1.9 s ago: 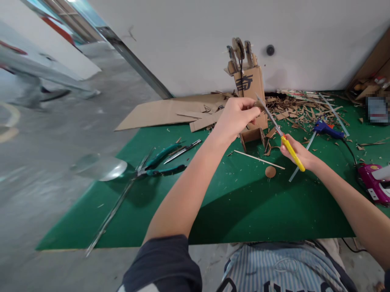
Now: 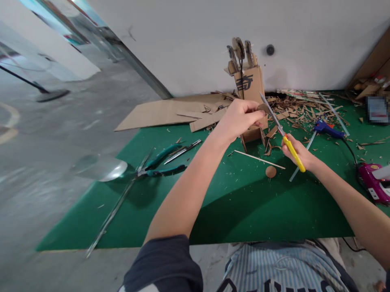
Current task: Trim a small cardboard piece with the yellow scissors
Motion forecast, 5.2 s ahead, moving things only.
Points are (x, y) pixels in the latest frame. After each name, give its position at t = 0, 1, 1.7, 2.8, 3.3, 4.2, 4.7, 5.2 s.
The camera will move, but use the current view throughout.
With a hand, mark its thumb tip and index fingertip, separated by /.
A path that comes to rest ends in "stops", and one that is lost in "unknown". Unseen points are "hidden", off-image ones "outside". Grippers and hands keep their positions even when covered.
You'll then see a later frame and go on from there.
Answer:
small round cardboard piece: (263, 109) (270, 104) (269, 105) (266, 107) (265, 106) (265, 108) stops
left hand: (265, 115)/(258, 120) (274, 107)/(270, 117) (272, 108)/(269, 117) (268, 110)/(265, 119) (269, 109)/(265, 114) (268, 112)/(265, 119) (268, 112)/(264, 116) (269, 113)/(265, 121)

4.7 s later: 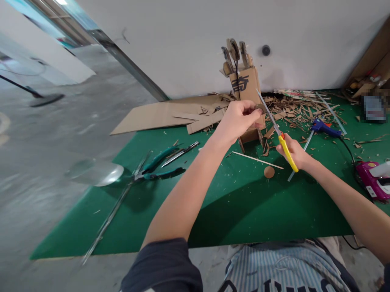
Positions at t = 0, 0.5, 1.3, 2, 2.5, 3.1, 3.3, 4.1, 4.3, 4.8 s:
small round cardboard piece: (260, 109) (262, 110) (261, 109) (261, 110) (260, 109) (259, 105) (252, 100) (244, 92) stops
left hand: (264, 112)/(260, 117) (266, 113)/(262, 122) (265, 112)/(260, 121) (261, 114)/(255, 124) (259, 114)/(252, 122) (259, 110)/(252, 121) (256, 103)/(260, 97) (250, 89)/(247, 84) (254, 86)/(247, 89) (253, 87)/(248, 78)
right hand: (271, 147)/(282, 146) (273, 148)/(282, 146) (276, 146)/(282, 146) (274, 145)/(280, 147) (273, 146)/(279, 146) (273, 143)/(281, 145) (278, 139)/(280, 144) (277, 143)/(281, 147) (276, 145)/(281, 147) (279, 142)/(281, 146)

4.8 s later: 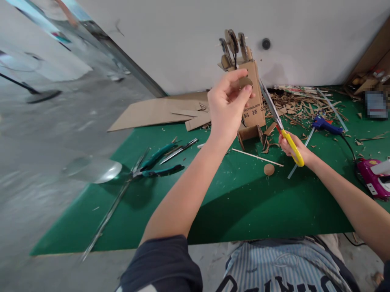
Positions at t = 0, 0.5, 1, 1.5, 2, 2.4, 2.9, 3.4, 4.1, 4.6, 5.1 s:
yellow-handled scissors: (283, 130) (281, 132) (282, 132) (282, 130) (284, 129) (281, 131) (282, 131) (281, 130) (281, 132) (281, 132) (290, 126)
small round cardboard piece: (245, 84) (251, 85) (258, 94) (260, 97) (254, 96) (258, 97) (261, 99) (261, 99) (261, 98) (259, 101) (258, 105)
left hand: (252, 81)/(247, 72) (257, 86)/(252, 85) (264, 96)/(255, 96) (267, 100)/(256, 106) (259, 98)/(254, 94) (260, 99)/(257, 101) (264, 103)/(261, 106) (265, 103)/(261, 106) (260, 103)/(261, 106) (260, 106)/(258, 114) (259, 109)/(266, 100)
right hand: (279, 139)/(281, 143) (277, 142)/(281, 145) (277, 141)/(281, 143) (274, 141)/(282, 144) (279, 140)/(282, 142) (278, 143)/(281, 144) (278, 140)/(281, 144) (273, 142)/(282, 144) (276, 143)/(281, 144) (273, 142)/(279, 144) (285, 131)/(284, 138)

